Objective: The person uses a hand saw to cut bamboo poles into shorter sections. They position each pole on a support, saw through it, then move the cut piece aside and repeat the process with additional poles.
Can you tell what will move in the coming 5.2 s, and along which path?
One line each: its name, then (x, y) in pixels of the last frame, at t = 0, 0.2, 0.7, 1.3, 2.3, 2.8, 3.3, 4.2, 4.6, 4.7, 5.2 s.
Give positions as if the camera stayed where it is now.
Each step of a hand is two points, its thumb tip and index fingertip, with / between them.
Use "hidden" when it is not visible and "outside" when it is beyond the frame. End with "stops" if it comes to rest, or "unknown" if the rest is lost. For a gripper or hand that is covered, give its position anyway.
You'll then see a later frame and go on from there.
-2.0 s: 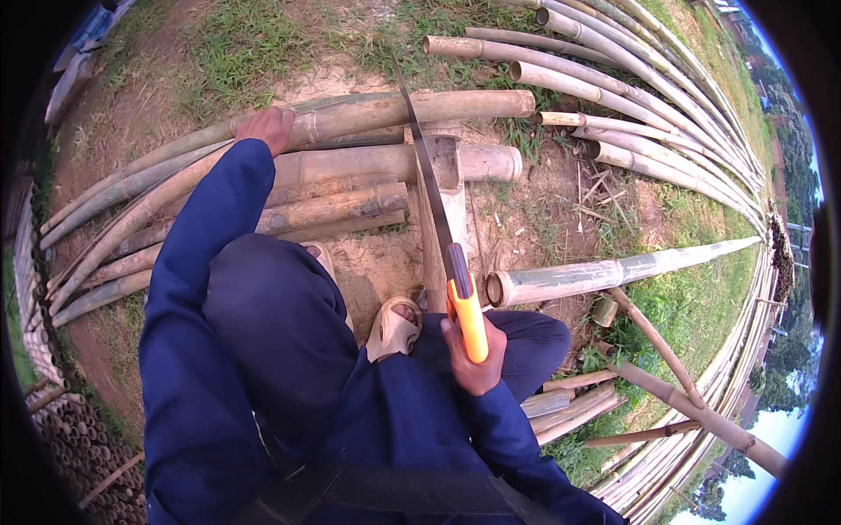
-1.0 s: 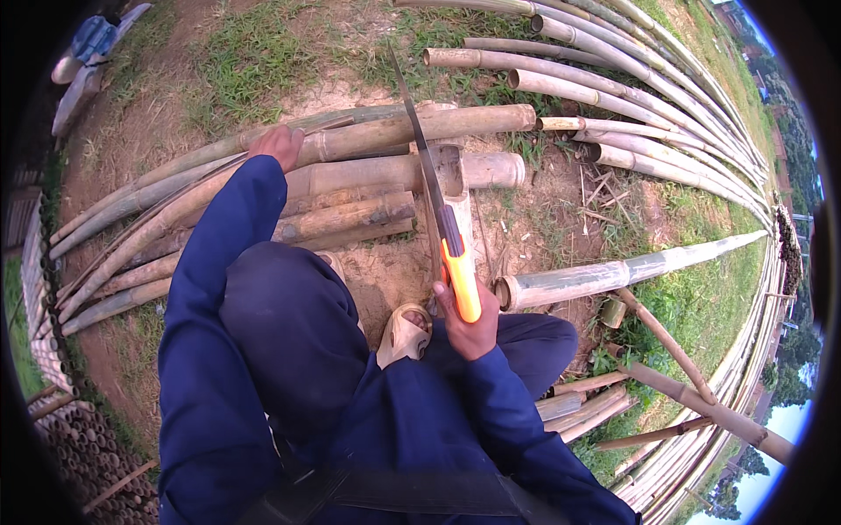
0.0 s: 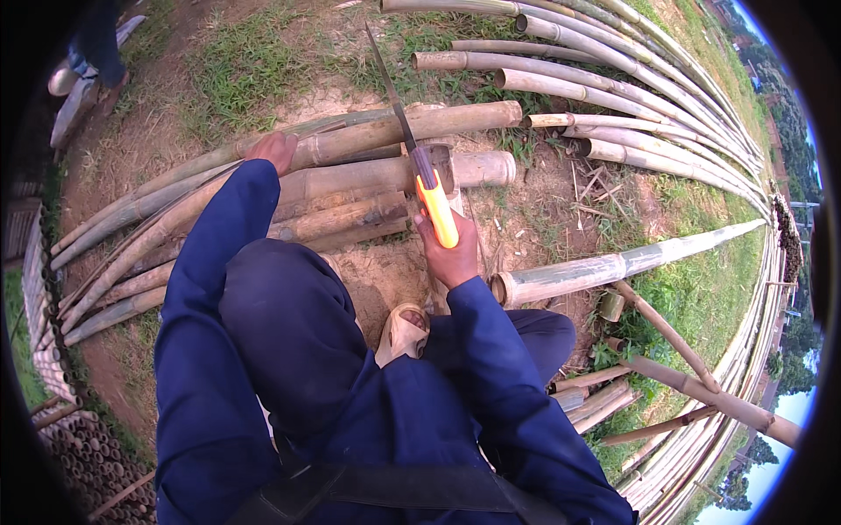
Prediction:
hand saw with orange handle: (415, 151) (416, 148) (421, 162) (422, 163) (440, 220) (442, 232) (452, 267) (443, 252) (426, 166) (438, 228) (439, 224)
long tan bamboo pole: (208, 193) (297, 154) (260, 170) (253, 179) (248, 183) (244, 185) (242, 185) (243, 194) (238, 193) (240, 192) (240, 182)
left hand: (295, 138)/(284, 144) (316, 114)/(310, 110) (380, 156)/(368, 123) (378, 154)/(371, 133) (378, 156)/(370, 137) (376, 159)/(370, 136) (375, 154)/(366, 133) (375, 160)/(369, 138) (380, 163)/(371, 140) (374, 165)/(364, 145) (372, 149)/(364, 132)
right hand: (418, 217)/(423, 211) (418, 212)/(425, 207) (416, 220)/(422, 214) (422, 231)/(429, 223) (439, 289)/(445, 279) (446, 298)/(450, 289) (449, 325)/(454, 312) (440, 326)/(447, 314) (426, 255)/(432, 255) (433, 309)/(440, 298) (438, 300)/(442, 292)

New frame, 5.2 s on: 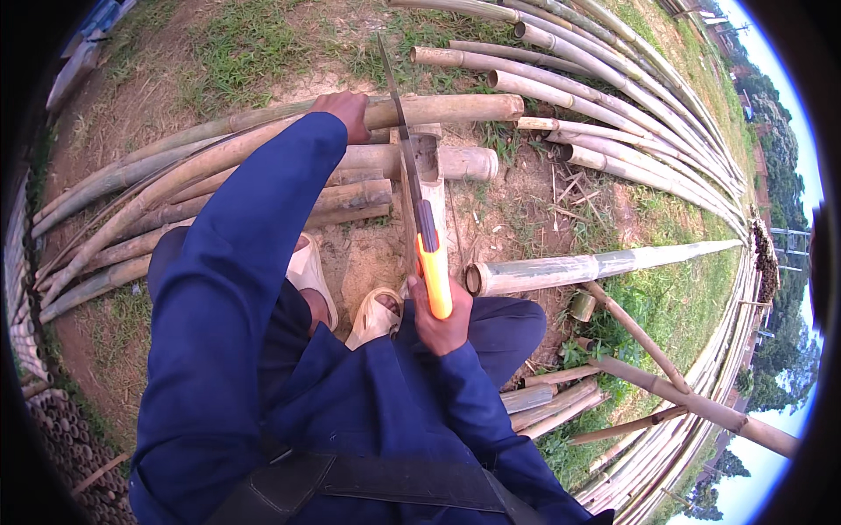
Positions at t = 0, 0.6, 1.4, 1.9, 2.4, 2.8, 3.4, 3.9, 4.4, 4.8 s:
hand saw with orange handle: (420, 203) (427, 251) (413, 164) (427, 225) (421, 232) (417, 220) (432, 270) (426, 262) (424, 248) (415, 169)
long tan bamboo pole: (226, 155) (224, 169) (229, 171) (225, 159) (225, 165) (212, 188) (229, 148) (216, 156) (203, 163) (190, 180)
left hand: (359, 131)/(352, 115) (358, 147)/(351, 128) (364, 150)/(356, 128) (357, 144)/(352, 121) (356, 145)/(347, 126) (364, 161)/(357, 134) (355, 132)/(348, 110) (356, 138)/(349, 113) (358, 136)/(349, 113) (364, 145)/(358, 131)
right hand: (416, 278)/(420, 270) (422, 317)/(428, 304) (413, 245)/(418, 241) (425, 293)/(429, 288) (421, 297)/(423, 289) (404, 281)/(414, 266) (420, 326)/(428, 315) (419, 324)/(424, 310) (418, 316)/(422, 309) (411, 258)/(415, 256)

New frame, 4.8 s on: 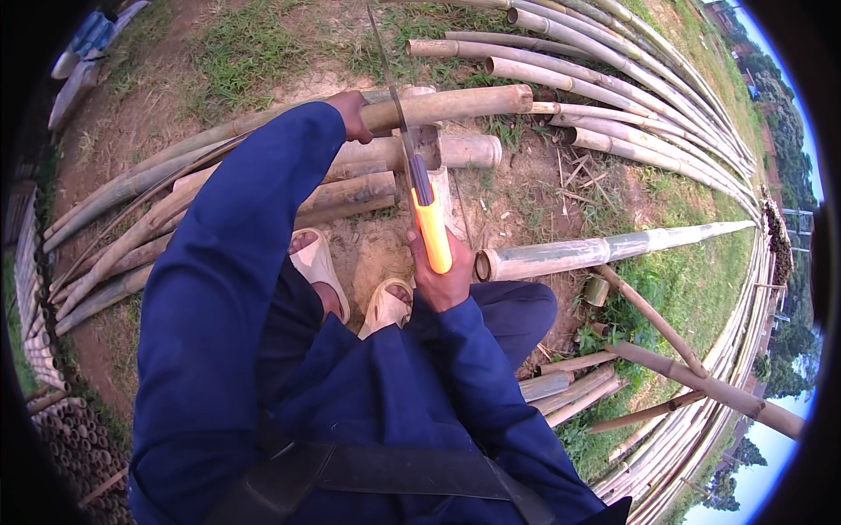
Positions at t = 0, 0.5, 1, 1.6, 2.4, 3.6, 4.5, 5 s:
hand saw with orange handle: (414, 157) (409, 137) (411, 146) (411, 181) (408, 194) (404, 181) (530, 218) (487, 227)
long tan bamboo pole: (197, 184) (217, 186) (227, 180) (226, 179) (211, 189) (204, 190) (192, 186) (201, 181)
left hand: (365, 138)/(359, 125) (368, 158)/(362, 129) (365, 150)/(358, 127) (364, 150)/(358, 126) (358, 151)/(350, 126) (357, 148)/(349, 124) (354, 139)/(354, 122) (351, 133)/(349, 101)
right hand: (415, 245)/(419, 243) (408, 216)/(414, 220) (409, 222)/(416, 225) (414, 249)/(420, 242) (413, 260)/(416, 256) (406, 244)/(408, 242) (474, 235)/(487, 236) (454, 196)/(485, 168)

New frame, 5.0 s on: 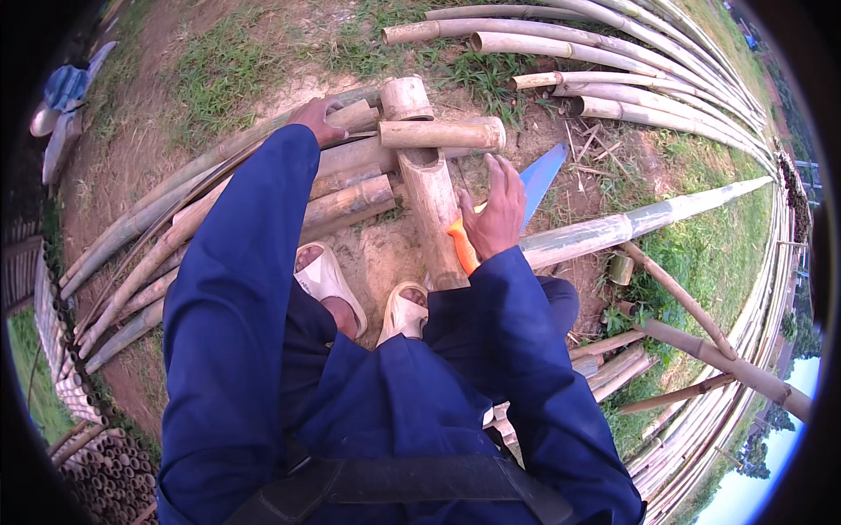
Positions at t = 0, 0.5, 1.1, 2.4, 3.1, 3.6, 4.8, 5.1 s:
long tan bamboo pole: (200, 210) (240, 182) (230, 188) (263, 179) (263, 179) (263, 179) (235, 255) (229, 265)
short tan bamboo section: (440, 134) (428, 136) (401, 202) (629, 399) hidden hidden hidden hidden
left hand: (346, 135)/(339, 102) (255, 127)/(250, 95) (233, 201)/(220, 170) (242, 169)/(222, 144) (196, 282)/(196, 245) (216, 318)/(184, 285) (204, 266)/(230, 269) (200, 269)/(216, 273)
right hand: (462, 193)/(492, 158) (452, 156)/(454, 119) (416, 241)/(431, 211) (609, 399)/(614, 399) (566, 313)/(592, 310) (368, 129)/(357, 80) (409, 216)/(392, 187) (403, 231)/(386, 207)

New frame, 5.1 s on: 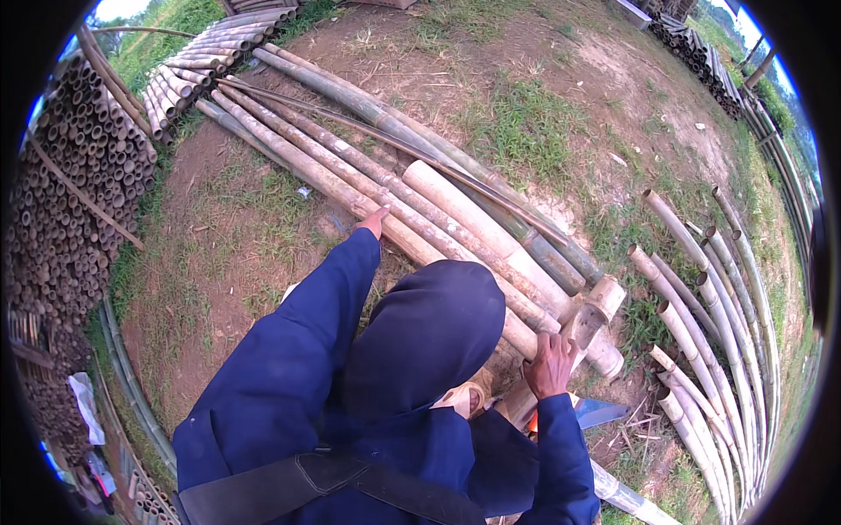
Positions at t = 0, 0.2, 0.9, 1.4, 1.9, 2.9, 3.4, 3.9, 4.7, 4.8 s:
long tan bamboo pole: (394, 228) (410, 235) (453, 192) (517, 165) (508, 161) stops
left hand: (381, 203)/(378, 218) (404, 208)/(399, 223) (453, 157)/(447, 165) (467, 197)/(457, 168) (476, 228)/(480, 216) (484, 315)/(503, 289) (500, 323)/(527, 305) (486, 203)/(496, 189) (479, 210)/(490, 196) (480, 212)/(492, 198)
right hand: (528, 360)/(542, 339) (554, 370)/(560, 355) (585, 358)/(588, 349) (631, 284)/(636, 265) (625, 322)/(644, 307) (532, 453)/(541, 457) (490, 431)/(506, 428) (556, 460)/(558, 465) stops

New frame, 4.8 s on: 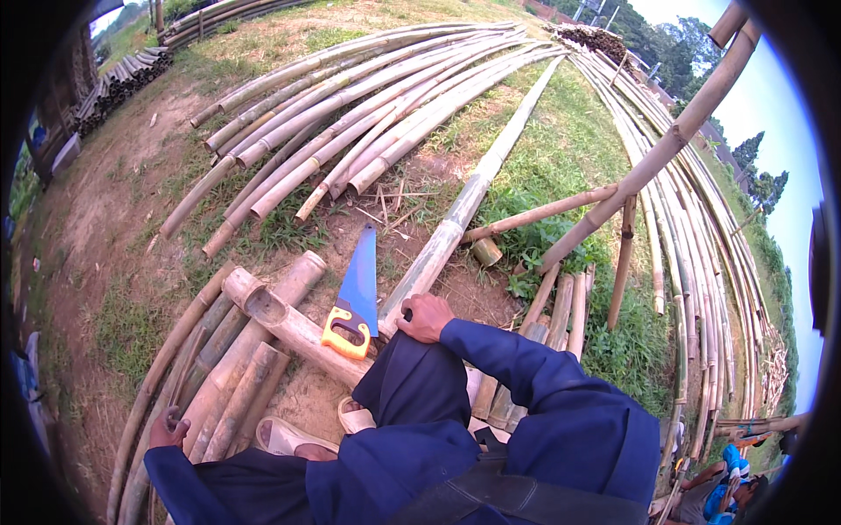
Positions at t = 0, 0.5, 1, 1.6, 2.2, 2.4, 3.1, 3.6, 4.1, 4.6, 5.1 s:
thin pale bamboo pole: (388, 125) (388, 125) (388, 125) (388, 125) (423, 119) (463, 106) (492, 126) (488, 123) (489, 126) (489, 135) (396, 193)
left hand: (184, 423)/(173, 409) (186, 425)/(175, 409) (193, 438)/(180, 420) (208, 454)/(190, 426) (205, 440)/(191, 418) (203, 441)/(190, 420) (193, 445)/(181, 427) (192, 438)/(182, 423) (193, 437)/(181, 421) (195, 442)/(181, 422) (246, 382)/(233, 367)
right hand: (399, 321)/(410, 313) (399, 321)/(410, 314) (356, 266)/(365, 263) (315, 200)/(315, 212) (357, 181)/(360, 184) (422, 160)/(425, 165) (472, 215)/(471, 219) (461, 205)/(461, 211) (454, 216)/(457, 221) (454, 229)/(457, 229) (288, 374)/(296, 362)

